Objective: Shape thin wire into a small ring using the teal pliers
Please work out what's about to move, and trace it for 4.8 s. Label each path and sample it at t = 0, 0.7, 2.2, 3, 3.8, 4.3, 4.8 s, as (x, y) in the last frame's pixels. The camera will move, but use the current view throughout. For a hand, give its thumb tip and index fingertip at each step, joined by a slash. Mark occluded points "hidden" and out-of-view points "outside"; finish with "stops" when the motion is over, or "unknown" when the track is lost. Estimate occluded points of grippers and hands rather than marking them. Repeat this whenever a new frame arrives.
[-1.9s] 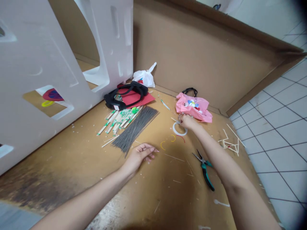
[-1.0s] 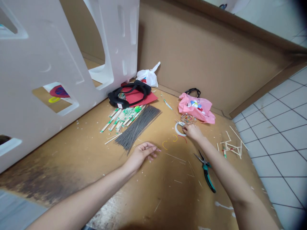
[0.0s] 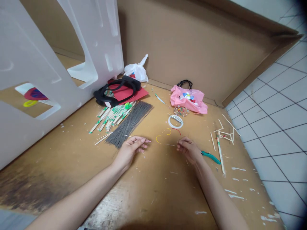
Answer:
right hand: (179, 142)/(181, 143) (176, 143)/(175, 142) (174, 143)/(173, 142) (175, 143)/(174, 142) (175, 143)/(174, 142) (179, 141)/(177, 140) (172, 140)/(171, 141)

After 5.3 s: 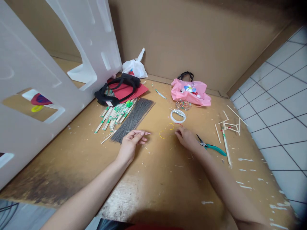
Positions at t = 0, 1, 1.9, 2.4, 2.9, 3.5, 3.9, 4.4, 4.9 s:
thin wire with pink beads: (149, 133) (150, 133) (150, 133) (150, 133) (150, 133) (150, 134) (150, 133) (160, 133) (160, 134)

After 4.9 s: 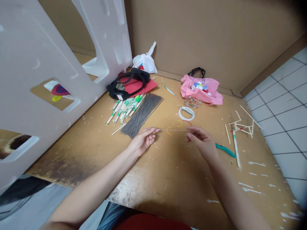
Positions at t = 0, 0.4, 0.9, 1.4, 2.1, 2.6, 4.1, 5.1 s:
white tape roll: (187, 114) (187, 114) (187, 114) (187, 114) (184, 129) (184, 126) (184, 129) (184, 129)
thin wire with pink beads: (169, 130) (169, 132) (168, 133) (164, 133) (168, 135) (168, 134) (159, 128) (158, 129)
right hand: (188, 134)/(188, 130) (184, 134)/(183, 131) (183, 135)/(182, 132) (192, 125)/(189, 121) (189, 138)/(187, 137) (187, 131)/(186, 134) (190, 132)/(188, 131) (187, 133)/(184, 132)

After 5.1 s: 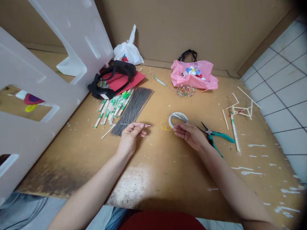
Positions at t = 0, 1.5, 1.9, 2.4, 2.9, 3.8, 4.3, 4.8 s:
thin wire with pink beads: (149, 125) (148, 125) (155, 125) (160, 127) (161, 127) (166, 136) stops
left hand: (145, 125)/(144, 126) (145, 125)/(144, 125) (144, 126)/(145, 125) (147, 128)/(149, 127) (148, 129)/(149, 127) (156, 136)/(157, 136) (156, 136)/(157, 136) (151, 134)/(154, 132)
right hand: (181, 125)/(178, 124) (180, 125)/(177, 124) (181, 128)/(179, 124) (183, 128)/(182, 123) (185, 128)/(184, 122) (183, 140)/(181, 134) stops

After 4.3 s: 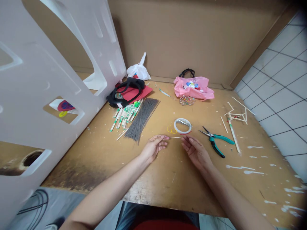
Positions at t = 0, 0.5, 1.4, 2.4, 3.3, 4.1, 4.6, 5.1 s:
thin wire with pink beads: (174, 137) (175, 137) (173, 138) (174, 139) (174, 151) (173, 159) (171, 157) (170, 147)
left hand: (164, 136)/(165, 137) (162, 134)/(163, 133) (161, 133)/(164, 133) (160, 133)/(162, 132) (163, 135)/(164, 134) (173, 148)/(177, 146) (172, 144)/(173, 144) (163, 135)/(165, 133)
right hand: (190, 140)/(189, 136) (189, 139)/(187, 136) (191, 140)/(188, 137) (195, 140)/(192, 136) (190, 142)/(189, 143) (184, 148)/(182, 149) (185, 146)/(183, 145) (185, 147)/(185, 147)

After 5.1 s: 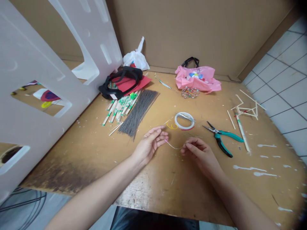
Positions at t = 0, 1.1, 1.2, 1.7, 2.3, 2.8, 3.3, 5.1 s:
teal pliers: (219, 135) (221, 134) (226, 133) (210, 151) (207, 152) (208, 152) (208, 153) (220, 147)
thin wire with pink beads: (169, 144) (168, 137) (168, 139) (174, 149) (174, 152) (174, 154) (174, 154) (161, 130)
left hand: (161, 130)/(164, 128) (164, 136)/(168, 140) (165, 137)/(167, 142) (168, 144)/(168, 150) (168, 147)/(169, 153) (168, 147)/(169, 154) (168, 147)/(169, 154) (159, 126)/(163, 134)
right hand: (187, 144)/(187, 144) (224, 142)/(223, 133) (228, 139)/(230, 134) (215, 153)/(211, 143) (212, 151)/(208, 143) (213, 152)/(209, 143) (212, 151)/(208, 143) (235, 153)/(230, 154)

